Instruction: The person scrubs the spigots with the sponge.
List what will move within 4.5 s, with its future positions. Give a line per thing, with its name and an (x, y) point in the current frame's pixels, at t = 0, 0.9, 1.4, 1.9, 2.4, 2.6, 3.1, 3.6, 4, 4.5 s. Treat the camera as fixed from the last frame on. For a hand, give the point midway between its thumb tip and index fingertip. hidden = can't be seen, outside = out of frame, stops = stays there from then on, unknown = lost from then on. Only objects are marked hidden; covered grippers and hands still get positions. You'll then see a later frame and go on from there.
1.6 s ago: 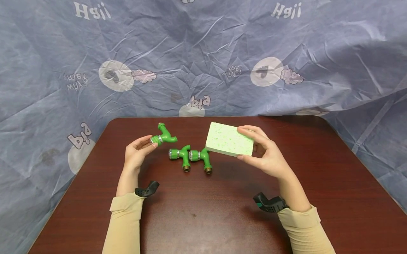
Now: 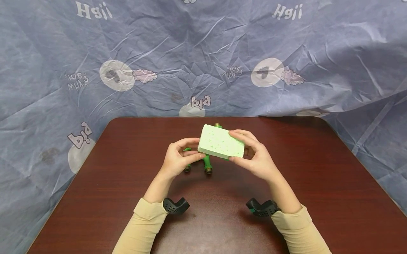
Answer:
green spigot: (218, 126) (216, 124) (214, 144) (210, 142) (211, 142) (208, 139) (208, 139) (205, 143) (206, 144) (209, 152)
light green sponge: (221, 143) (220, 141) (250, 124) (239, 136) (243, 133) (237, 139) (238, 138) (234, 138) (239, 131) (227, 137)
left hand: (206, 149) (206, 148) (204, 146) (198, 142) (198, 142) (196, 140) (199, 143) (204, 149) (206, 152) (211, 155)
right hand: (235, 146) (234, 145) (262, 129) (252, 140) (254, 137) (250, 142) (250, 141) (247, 142) (252, 138) (241, 142)

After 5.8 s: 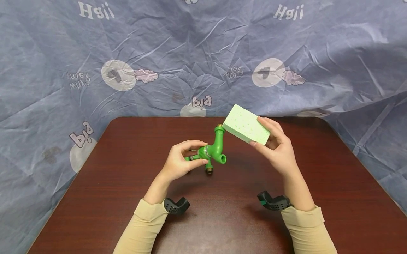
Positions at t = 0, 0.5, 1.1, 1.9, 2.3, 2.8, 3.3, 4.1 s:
green spigot: (216, 150) (215, 145) (213, 144) (208, 153) (208, 153) (207, 150) (196, 144) (196, 142)
light green sponge: (247, 126) (243, 131) (242, 128) (226, 139) (228, 136) (233, 132) (223, 144) (229, 139)
left hand: (211, 154) (208, 148) (205, 146) (209, 150) (210, 151) (208, 149) (199, 143) (196, 141)
right hand: (259, 131) (256, 136) (254, 134) (238, 142) (240, 141) (244, 137) (236, 147) (243, 143)

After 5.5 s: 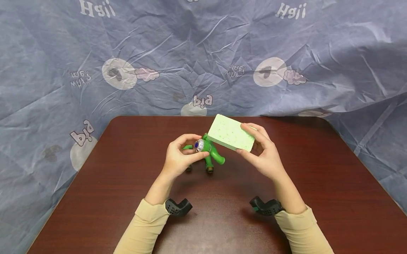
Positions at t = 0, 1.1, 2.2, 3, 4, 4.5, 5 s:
green spigot: (208, 147) (206, 150) (205, 146) (213, 161) (206, 151) (206, 151) (200, 145)
light green sponge: (231, 133) (227, 139) (231, 139) (223, 144) (231, 135) (230, 135) (229, 140)
right hand: (244, 139) (240, 144) (244, 143) (236, 147) (241, 141) (240, 140) (243, 144)

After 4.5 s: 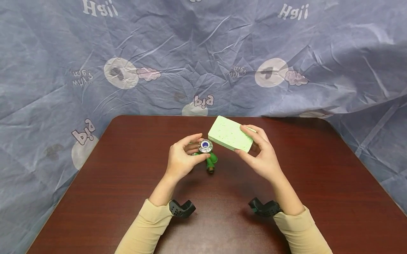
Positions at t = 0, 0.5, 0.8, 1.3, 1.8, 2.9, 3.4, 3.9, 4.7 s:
green spigot: (208, 151) (201, 145) (205, 146) (208, 150) (216, 154) (221, 149) (227, 158) (221, 150) (210, 138)
right hand: (242, 140) (244, 145) (243, 145) (244, 143) (246, 142) (246, 138) (241, 143) (246, 141) (250, 140)

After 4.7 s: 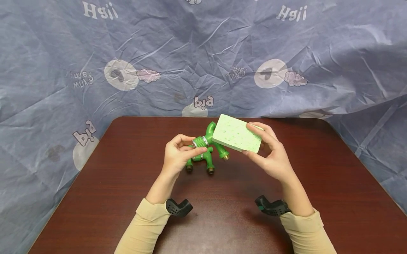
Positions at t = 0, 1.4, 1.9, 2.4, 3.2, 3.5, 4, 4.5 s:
green spigot: (210, 139) (201, 133) (182, 130) (168, 132) (162, 142) (162, 145) (163, 150) (164, 152)
light green sponge: (237, 134) (233, 141) (245, 128) (250, 127) (249, 134) (247, 137) (246, 141) (245, 143)
left hand: (205, 146) (193, 139) (172, 128) (157, 125) (154, 134) (154, 138) (156, 143) (158, 143)
right hand: (250, 141) (248, 146) (258, 134) (263, 132) (260, 137) (257, 140) (255, 143) (255, 145)

